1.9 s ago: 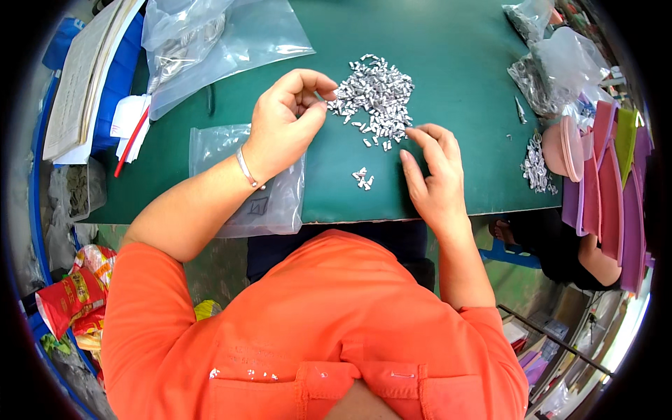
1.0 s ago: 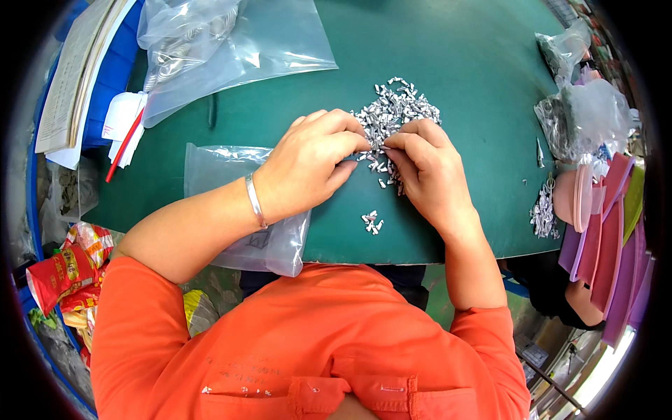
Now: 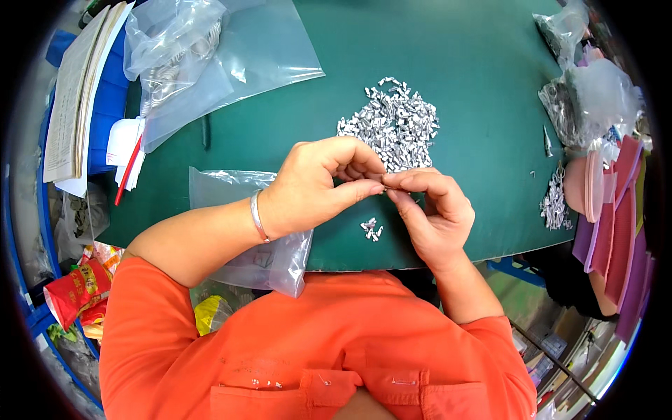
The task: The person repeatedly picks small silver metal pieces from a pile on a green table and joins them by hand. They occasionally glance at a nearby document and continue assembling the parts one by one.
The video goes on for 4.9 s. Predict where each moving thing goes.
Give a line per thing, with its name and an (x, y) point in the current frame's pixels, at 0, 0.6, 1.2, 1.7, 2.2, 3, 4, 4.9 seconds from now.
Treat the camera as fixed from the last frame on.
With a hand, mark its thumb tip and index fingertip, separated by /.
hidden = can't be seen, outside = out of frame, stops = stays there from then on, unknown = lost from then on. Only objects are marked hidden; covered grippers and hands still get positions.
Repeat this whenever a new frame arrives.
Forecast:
small silver metal piece: (384, 187) (383, 188) (375, 178) (377, 175) (380, 182) hidden hidden hidden
small silver metal piece: hidden hidden (407, 179) (409, 180) (412, 180) (389, 199) (382, 190) hidden
small silver metal piece: hidden hidden hidden hidden hidden hidden (420, 188) (389, 206)
left hand: (377, 191)/(378, 171) (375, 192)/(380, 175) (371, 182)/(375, 167) (372, 181)/(375, 167) (374, 188)/(378, 173) (375, 204)/(382, 190) (371, 190)/(378, 185) (379, 214)/(381, 206)
right hand: (393, 192)/(401, 184) (390, 192)/(401, 179) (406, 185)/(414, 175) (410, 186)/(417, 181) (416, 186)/(421, 184) (391, 202)/(409, 192) (420, 194)/(424, 190) (393, 212)/(398, 207)

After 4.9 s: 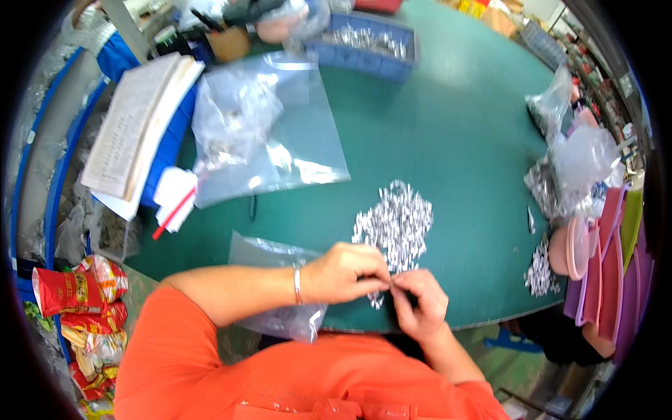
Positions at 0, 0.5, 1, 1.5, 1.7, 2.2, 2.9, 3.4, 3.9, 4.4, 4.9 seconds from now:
small silver metal piece: (391, 281) (394, 282) (395, 280) (392, 282) (392, 283) (391, 283) (393, 283) (391, 296) stops
left hand: (382, 287)/(384, 281) (385, 285)/(387, 278) (382, 281)/(389, 275) (379, 283)/(386, 275) (379, 283)/(383, 277) (377, 281)/(383, 277) (379, 282)/(384, 277) (377, 281)/(388, 262) (379, 282)/(392, 261) (379, 287)/(388, 273) (381, 277)/(387, 275)
right hand: (393, 286)/(397, 281) (393, 283)/(399, 282) (394, 280)/(403, 276) (394, 282)/(408, 277) (396, 283)/(408, 275) (392, 285)/(402, 279) (392, 285)/(402, 282) (398, 300)/(400, 297) (394, 288)/(405, 288) (416, 295)/(416, 295) (421, 273)/(425, 271)

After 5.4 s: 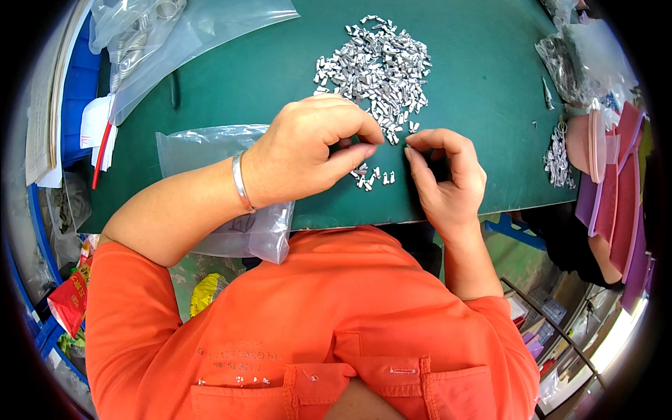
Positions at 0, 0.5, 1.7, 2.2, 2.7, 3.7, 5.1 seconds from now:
small silver metal piece: (407, 144) (385, 155) (383, 157) hidden hidden hidden hidden
small silver metal piece: hidden hidden (391, 141) (394, 159) (389, 164) (343, 164) hidden
left hand: (364, 147)/(373, 142) (376, 167)/(374, 153) (367, 160)/(371, 152) (368, 163)/(375, 154) (368, 167)/(376, 158) (326, 166)/(333, 162) (337, 161)/(343, 156)
right hand: (414, 149)/(421, 139) (385, 163)/(406, 146) (401, 145)/(406, 139) (397, 161)/(414, 165) (389, 166)/(414, 173) (403, 143)/(407, 139) (381, 137)/(382, 127)

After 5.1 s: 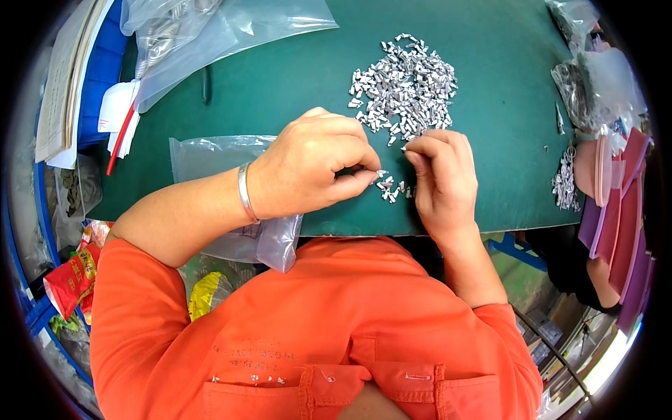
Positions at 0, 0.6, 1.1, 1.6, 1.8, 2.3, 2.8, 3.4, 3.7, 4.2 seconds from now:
small silver metal piece: (404, 148) (403, 174) hidden hidden hidden hidden hidden hidden hidden hidden
small silver metal piece: hidden hidden hidden (404, 154) (401, 169) (390, 184) (388, 182) hidden hidden hidden
left hand: (364, 172)/(371, 168) (362, 181)/(368, 172) (360, 173)/(366, 169) (357, 171)/(365, 168) (356, 174)/(364, 171) (372, 187)/(377, 180) (370, 185)/(373, 180) (361, 181)/(367, 178) (370, 184)/(376, 175) (371, 184)/(378, 176)
right hand: (405, 153)/(409, 143) (402, 177)/(433, 186) (411, 159)/(404, 144) (407, 156)/(410, 151) (404, 174)/(408, 168) (392, 186)/(407, 188) (416, 162)/(411, 146) (405, 162)/(408, 151) (407, 171)/(411, 164) (401, 181)/(406, 179)

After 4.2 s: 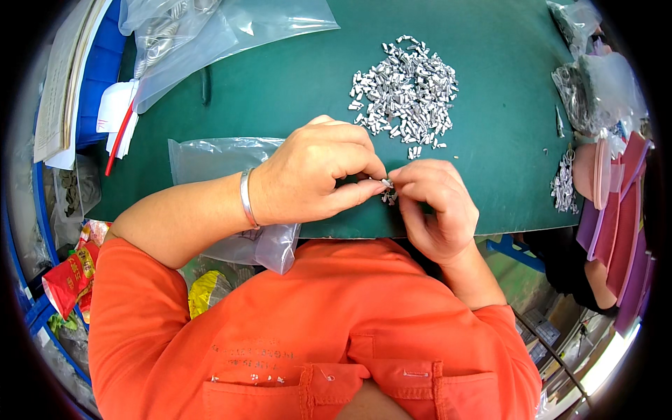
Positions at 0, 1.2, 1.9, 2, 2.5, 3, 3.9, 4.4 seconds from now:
small silver metal piece: hidden (407, 157) (407, 175) (406, 176) hidden hidden hidden hidden
small silver metal piece: hidden hidden hidden hidden (408, 156) (405, 161) (423, 174) (403, 185)
left hand: (371, 186)/(378, 178) (367, 179)/(373, 171) (366, 178)/(373, 175) (367, 180)/(374, 176) (363, 182)/(373, 179) (362, 183)/(374, 179) (396, 163)/(401, 158) (392, 146)/(407, 139)
right hand: (400, 183)/(406, 182) (410, 164)/(414, 158) (410, 181)/(432, 182) (411, 182)/(432, 185) (420, 172)/(418, 162) (415, 168)/(415, 157) (423, 178)/(442, 178) (413, 185)/(415, 176)

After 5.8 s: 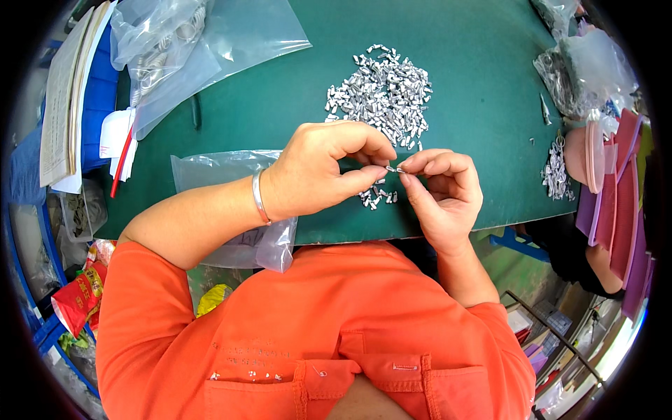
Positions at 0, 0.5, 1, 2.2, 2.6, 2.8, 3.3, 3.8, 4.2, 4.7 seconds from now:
small silver metal piece: (394, 169) (384, 188) hidden hidden hidden hidden hidden hidden hidden hidden
small silver metal piece: hidden hidden (419, 148) (410, 166) (394, 182) hidden hidden hidden hidden hidden
small silver metal piece: hidden hidden hidden (367, 149) (365, 153) (368, 156) (372, 158) (376, 159) (372, 162) (372, 165)
small silver metal piece: hidden hidden hidden hidden hidden hidden (407, 147) (402, 162) (399, 164) (398, 167)
left hand: (377, 173)/(385, 156) (368, 193)/(378, 193) (341, 140)/(349, 124) (356, 153)/(370, 145) (358, 157)/(369, 144) (362, 162)/(371, 137) (362, 161)/(375, 146) (365, 161)/(372, 155) stops
right hand: (404, 180)/(425, 168) (397, 193)/(399, 191) (425, 152)/(427, 146) (413, 172)/(435, 157) (397, 186)/(407, 178) (415, 155)/(418, 145) (413, 153)/(419, 149) (404, 167)/(405, 155) (402, 170)/(403, 160) (397, 173)/(413, 155)

